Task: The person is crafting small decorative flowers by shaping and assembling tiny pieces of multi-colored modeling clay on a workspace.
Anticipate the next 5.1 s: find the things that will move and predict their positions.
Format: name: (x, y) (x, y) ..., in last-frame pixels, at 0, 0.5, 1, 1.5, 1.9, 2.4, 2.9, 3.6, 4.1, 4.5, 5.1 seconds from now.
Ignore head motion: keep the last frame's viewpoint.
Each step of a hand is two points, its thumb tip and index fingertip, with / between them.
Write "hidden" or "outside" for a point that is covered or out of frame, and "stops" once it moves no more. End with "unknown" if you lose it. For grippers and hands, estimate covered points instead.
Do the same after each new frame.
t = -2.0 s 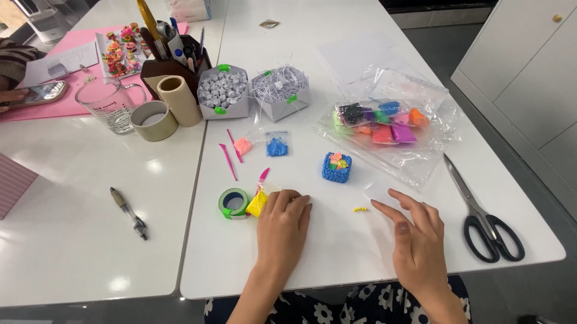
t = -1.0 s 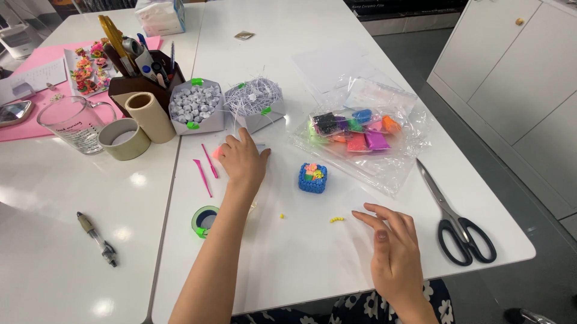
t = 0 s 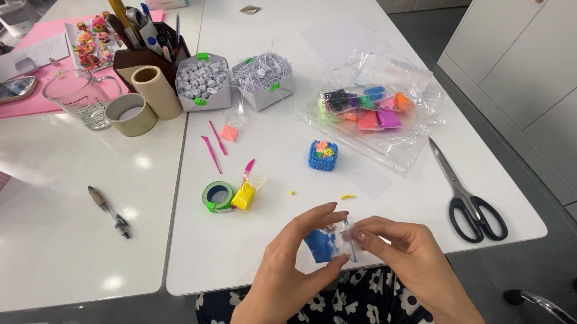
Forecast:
small bag of blue clay: (328, 242) (333, 251) (331, 253) (331, 254) (331, 254) (332, 254) (341, 239) (333, 236) (338, 231) (350, 226) (343, 246)
left hand: (346, 258)/(335, 207) (347, 269)/(332, 210) (346, 272)/(332, 211) (348, 272)/(335, 212) (347, 271)/(335, 213) (343, 267)/(341, 221) (355, 269)/(335, 263) (332, 256)/(330, 278) (334, 253)/(331, 278) (363, 261)/(337, 250) (345, 243)/(341, 227)
right hand: (357, 232)/(343, 235) (360, 245)/(344, 248) (362, 250)/(347, 251) (362, 251)/(348, 252) (361, 253)/(347, 252) (360, 251)/(350, 255) (348, 258)/(345, 263) (359, 242)/(358, 241) (361, 246)/(347, 238) (365, 252)/(357, 227) (356, 261)/(353, 231)

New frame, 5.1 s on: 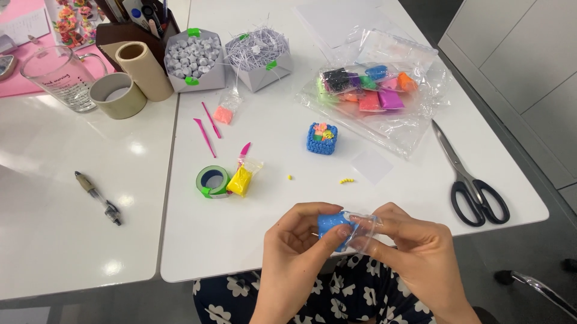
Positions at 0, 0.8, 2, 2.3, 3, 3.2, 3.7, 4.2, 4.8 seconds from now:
small bag of blue clay: (343, 229) (325, 222) (267, 143) stops
small bag of yellow clay: (240, 180) (240, 180) (241, 164) (246, 171) stops
left hand: (346, 226)/(342, 210) (327, 220)/(324, 205) (264, 162)/(261, 150) (282, 197)/(278, 182) (293, 212)/(281, 183) (289, 211)/(279, 183) (284, 209)/(273, 182) (283, 209)/(273, 181) (292, 210)/(274, 183)
right hand: (357, 245)/(355, 214) (375, 227)/(370, 218) (333, 232)/(325, 199) (336, 235)/(328, 201) (329, 226)/(311, 197) (324, 232)/(309, 199) (328, 230)/(312, 201) (353, 227)/(324, 202) (319, 222)/(315, 206)

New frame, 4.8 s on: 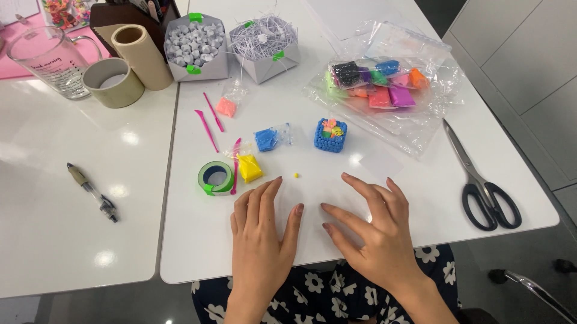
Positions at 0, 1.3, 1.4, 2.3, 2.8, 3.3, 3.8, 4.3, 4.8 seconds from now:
tiny blue clay ball: (325, 205) (325, 205) (325, 205) (325, 205) (356, 186) stops
left hand: (299, 210)/(280, 181) (302, 211)/(280, 181) (302, 211)/(280, 181) (306, 210)/(294, 185) (342, 192)/(340, 171) (345, 201)/(350, 182) (348, 200)/(346, 178) (356, 205)/(350, 183) (354, 202)/(344, 174)
right hand: (327, 223)/(323, 206) (386, 201)/(357, 177) (385, 204)/(356, 179) (379, 209)/(359, 177) (368, 196)/(363, 182) (368, 195)/(363, 185) (366, 196)/(361, 186) (366, 196)/(360, 187) (371, 196)/(364, 180)

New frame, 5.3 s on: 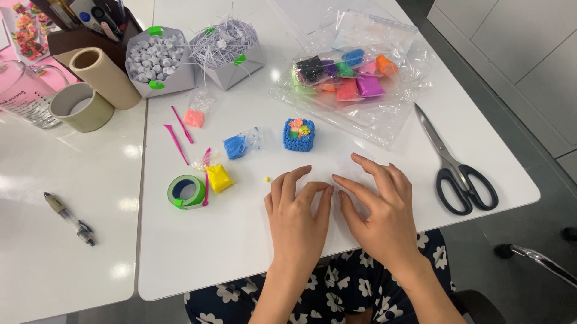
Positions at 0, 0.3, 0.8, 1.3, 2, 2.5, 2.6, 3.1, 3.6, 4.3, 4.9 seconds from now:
yellow clay flower petals: hidden hidden hidden (323, 211) (332, 232) (335, 231) (335, 231) (337, 232) (318, 225) (314, 216) (320, 219)
left hand: (328, 190)/(328, 187) (327, 189)/(327, 184) (330, 193)/(331, 186) (316, 210)/(328, 203) (324, 221)/(343, 222) (323, 223)/(344, 228) (321, 221)/(343, 229) (330, 228)/(346, 227) (311, 218)/(327, 226) (307, 213)/(320, 221) (314, 215)/(327, 219)
right hand: (343, 192)/(334, 177) (344, 192)/(335, 177) (350, 190)/(338, 176) (349, 221)/(338, 202) (333, 235)/(331, 221) (341, 234)/(339, 222) (342, 233)/(341, 221) (336, 241)/(338, 218) (345, 237)/(342, 212) (346, 234)/(336, 217) (343, 234)/(333, 216)

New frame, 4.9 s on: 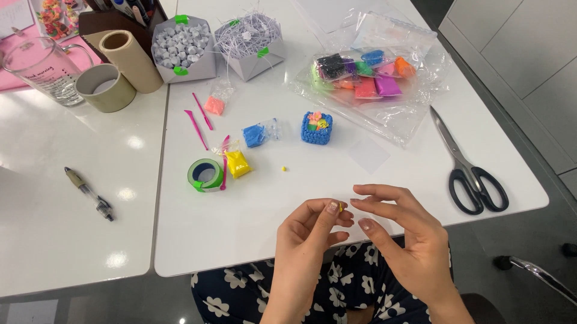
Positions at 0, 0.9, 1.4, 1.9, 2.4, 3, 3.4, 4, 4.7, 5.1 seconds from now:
yellow clay flower petals: (340, 207) hidden hidden (336, 277) (320, 202) (315, 203) (317, 204) (326, 113) (324, 119) (325, 119)
tiny blue clay ball: hidden hidden hidden hidden (320, 202) hidden hidden hidden hidden (325, 119)
right hand: (363, 222)/(354, 204) (317, 298)/(317, 255) (321, 294)/(320, 273) (332, 272)/(335, 257) (357, 195)/(351, 179) (323, 203)/(316, 197) (323, 204)/(317, 199) (324, 111)/(326, 106) (325, 115)/(325, 112) (332, 92)/(325, 111)

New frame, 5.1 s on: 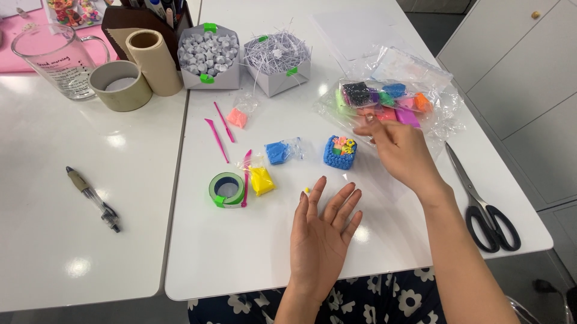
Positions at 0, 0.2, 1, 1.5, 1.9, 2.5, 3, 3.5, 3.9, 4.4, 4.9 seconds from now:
tiny yellow clay ball: (307, 190) (307, 190) (307, 190) (307, 190) (326, 195) (354, 203) (351, 191) (350, 190) hidden hidden hidden
left hand: (304, 193)/(326, 176) (304, 193)/(325, 178) (306, 194)/(328, 177) (315, 206)/(311, 188) (311, 189)/(311, 186) (360, 195)/(353, 190) (297, 170)/(249, 147) (291, 174)/(281, 162) (362, 199)/(352, 199) (367, 205)/(358, 206) (365, 210)/(356, 207)
right hand: (370, 119)/(355, 135) (384, 142)/(369, 142) (371, 172)/(363, 148) (375, 171)/(376, 159) (358, 193)/(354, 188) (356, 207)/(363, 197) (358, 193)/(360, 189) (357, 193)/(356, 189) (359, 202)/(361, 196) (361, 206)/(364, 201) (358, 208)/(361, 206)

